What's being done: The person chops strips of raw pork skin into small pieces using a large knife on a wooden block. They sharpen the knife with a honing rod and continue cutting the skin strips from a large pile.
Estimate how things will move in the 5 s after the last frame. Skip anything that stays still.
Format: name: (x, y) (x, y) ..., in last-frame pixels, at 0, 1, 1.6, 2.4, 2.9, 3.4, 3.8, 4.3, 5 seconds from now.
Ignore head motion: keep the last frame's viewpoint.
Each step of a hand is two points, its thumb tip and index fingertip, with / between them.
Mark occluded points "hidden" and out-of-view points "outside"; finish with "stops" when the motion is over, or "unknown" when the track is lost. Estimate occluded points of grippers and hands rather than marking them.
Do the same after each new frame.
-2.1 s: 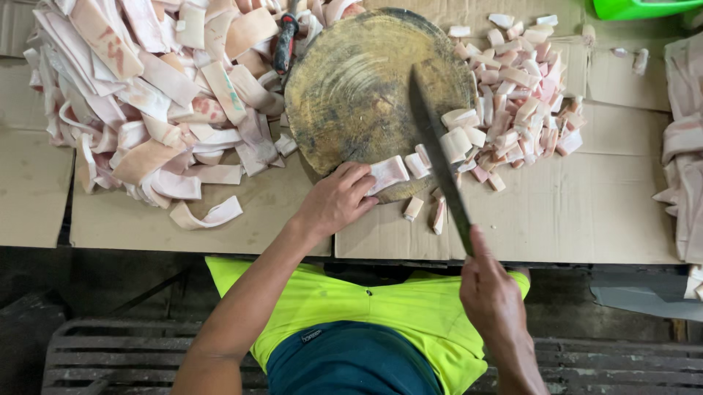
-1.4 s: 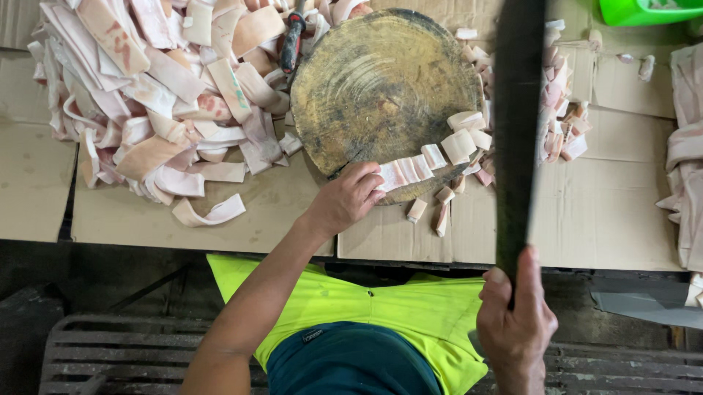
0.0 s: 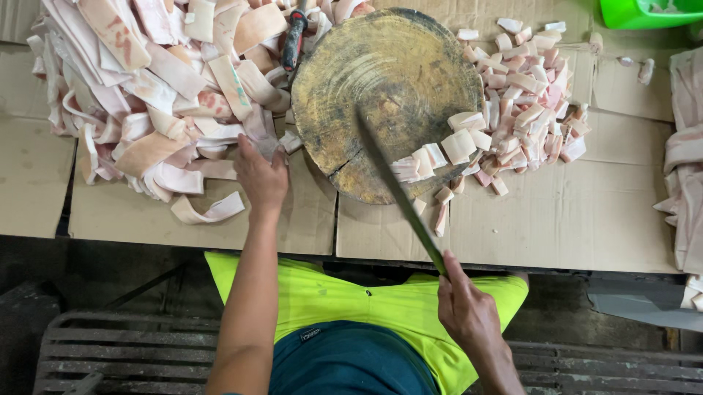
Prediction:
large machete knife: (404, 203) (459, 201) (455, 201) (453, 201) (464, 203) (453, 184) (437, 182) (442, 174) (439, 176)
long pink-streaked pork skin strip: hidden (248, 128) (384, 129) (384, 158) (395, 154) (388, 178) (388, 179) (384, 180) (381, 180)
wide pork skin strip with pointed end: hidden (254, 125) (356, 138) (296, 140) (276, 178) stops
short narrow pork skin strip: hidden hidden hidden (318, 142) (272, 147) stops
left hand: (280, 147)/(242, 130) (238, 128)/(245, 127) (342, 182)/(345, 159) (307, 137)/(300, 114) (429, 163)/(399, 114) (404, 197)/(399, 163) (385, 198)/(383, 174) (388, 190)/(385, 173) (393, 191)/(386, 171)
right hand: (447, 283)/(455, 254) (464, 252)/(477, 226) (458, 252)/(469, 225) (456, 251)/(467, 223) (462, 257)/(478, 228) (467, 262)/(481, 230) (462, 260)/(468, 226) (470, 258)/(469, 244) (461, 262)/(466, 230)

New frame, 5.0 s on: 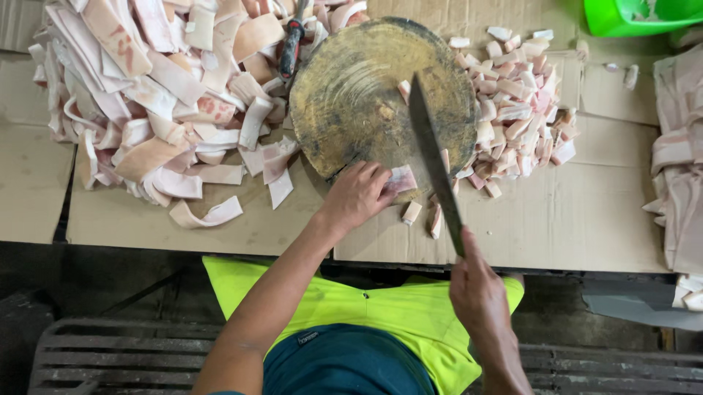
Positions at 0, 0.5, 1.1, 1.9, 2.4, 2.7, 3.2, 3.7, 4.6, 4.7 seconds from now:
large machete knife: (439, 179) (423, 181) (419, 191) (424, 188) (434, 188) (460, 177) (437, 185) (409, 195) (410, 200) (390, 226)
left hand: (394, 193)/(388, 174) (380, 198)/(376, 178) (368, 207)/(364, 185) (382, 204)/(379, 182) (381, 202)/(375, 183) (381, 196)/(375, 182) (379, 195)/(370, 186) (376, 201)/(370, 189) (309, 178)/(301, 155) (288, 179)/(272, 151)
right hand: (460, 264)/(465, 232) (448, 261)/(456, 228) (440, 268)/(447, 236) (465, 267)/(470, 240) (452, 270)/(456, 242) (475, 270)/(488, 243) (458, 275)/(468, 245) (436, 278)/(438, 242) (445, 292)/(457, 261) (436, 294)/(443, 263)

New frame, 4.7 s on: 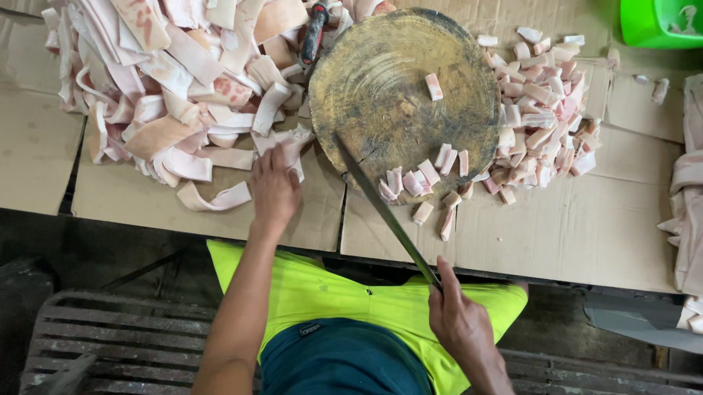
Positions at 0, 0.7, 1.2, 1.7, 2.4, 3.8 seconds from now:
large machete knife: (395, 225) (445, 204) (478, 212) (493, 201) (428, 181) (435, 179)
wide pork skin strip with pointed end: (292, 165) (298, 145) (441, 168) (461, 155) (474, 134) (474, 134)
short narrow pork skin strip: (286, 139) (299, 159) (409, 169) (398, 164) (392, 160) (404, 176)
left hand: (294, 173)/(279, 144) (298, 143)/(299, 142) (420, 165)/(420, 158) (386, 169)/(387, 162) (377, 163)/(383, 159) (402, 191)/(408, 171)
right hand: (439, 295)/(448, 264) (467, 270)/(485, 243) (475, 275)/(493, 248) (486, 272)/(506, 245) (468, 252)/(466, 220) (450, 257)/(459, 225)

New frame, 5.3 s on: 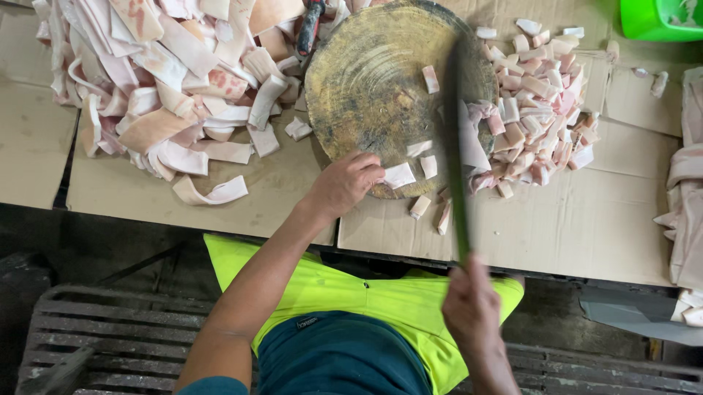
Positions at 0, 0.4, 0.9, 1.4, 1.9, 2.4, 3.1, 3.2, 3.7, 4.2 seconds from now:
large machete knife: (457, 176) (468, 185) (499, 194) (529, 205) (462, 172) (444, 180) (493, 155) (540, 159) (517, 158) (497, 160)
wide pork skin strip with pointed end: (472, 140) (472, 140) (472, 140) (488, 128) (409, 185) (399, 184) (395, 178) stops
left hand: (380, 182)/(382, 177) (376, 180)/(376, 170) (416, 123)/(440, 116) (437, 127)/(442, 124) (384, 201)/(392, 175) (394, 196)/(391, 176) (384, 203)/(379, 180) (388, 204)/(379, 184) (385, 200)/(383, 183) (391, 197)/(387, 183)
right hand: (456, 271)/(460, 248) (470, 272)/(487, 243) (497, 272)/(525, 249) (507, 275)/(538, 251) (474, 268)/(488, 240) (461, 269)/(471, 238) (498, 270)/(515, 241) (505, 282)/(531, 260) (497, 282)/(518, 257) (494, 282)/(511, 254)

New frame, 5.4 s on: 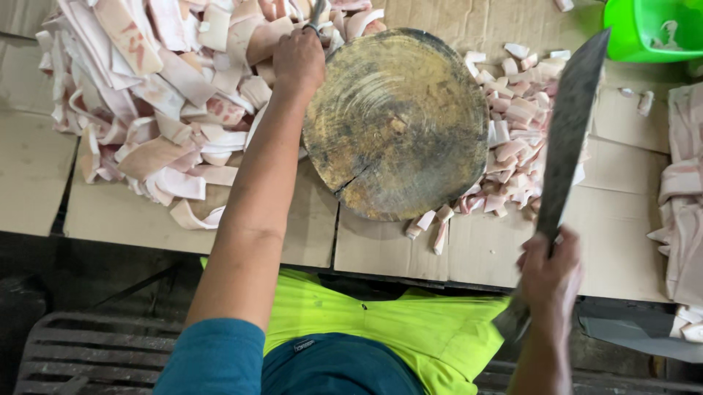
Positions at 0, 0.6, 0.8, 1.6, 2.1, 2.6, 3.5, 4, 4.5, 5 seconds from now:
large machete knife: (559, 170) (474, 220) (545, 185) (619, 196) (424, 223) (567, 169) (626, 247) (412, 222) (583, 160) (469, 207)
honing rod with red and black handle: (315, 16) (305, 72) (379, 178) (467, 254) (423, 229) (493, 221) (495, 264) (431, 207) (481, 212) (376, 202)
left hand: (313, 50)/(307, 36) (288, 124)/(282, 133) (333, 240)/(327, 251) (382, 290)/(380, 279) (340, 297)/(342, 295) (397, 276)/(394, 263) (398, 297)/(398, 284) (345, 278)/(342, 278) (393, 260)/(392, 253) (316, 274)/(318, 275)
right hand: (541, 241)/(551, 231) (436, 296)/(438, 297) (462, 282)/(464, 274) (480, 267)/(471, 276) (494, 273)/(503, 258) (451, 284)/(449, 282) (514, 267)/(508, 269) (490, 255)/(499, 234) (461, 264)/(464, 256) (523, 256)/(521, 251)

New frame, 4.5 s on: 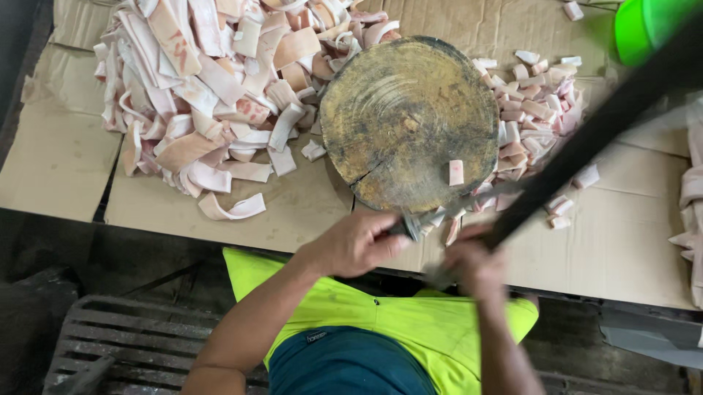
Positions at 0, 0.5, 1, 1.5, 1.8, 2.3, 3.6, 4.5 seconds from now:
large machete knife: (577, 154) (474, 203) (562, 152) (434, 187) (441, 210) (552, 174) (474, 207) (466, 184)
honing rod with red and black handle: (478, 197) (383, 192) (461, 196) (445, 162) (293, 143) (278, 162) stops
curved pork skin strip: (232, 212) (232, 212) (232, 212) (232, 212) (232, 212) (215, 217) (228, 219) (228, 219)
bunch of pork skin strips: hidden hidden hidden hidden hidden hidden (369, 112) (348, 125)
flat white pork skin strip: hidden hidden hidden hidden hidden hidden (382, 114) (438, 183)
left hand: (396, 239)/(396, 235) (327, 253)/(329, 255) (379, 244)/(379, 242) (355, 225)/(353, 227) (273, 199)/(269, 196) (273, 160)/(244, 119) (363, 121)/(374, 93) (431, 200)/(431, 179)
right hand: (464, 253)/(466, 245) (525, 249)/(524, 244) (456, 260)/(454, 260) (432, 279)/(428, 277) (455, 287)/(452, 282) (529, 248)/(522, 254) (468, 254)/(465, 250) (483, 263)/(494, 235)

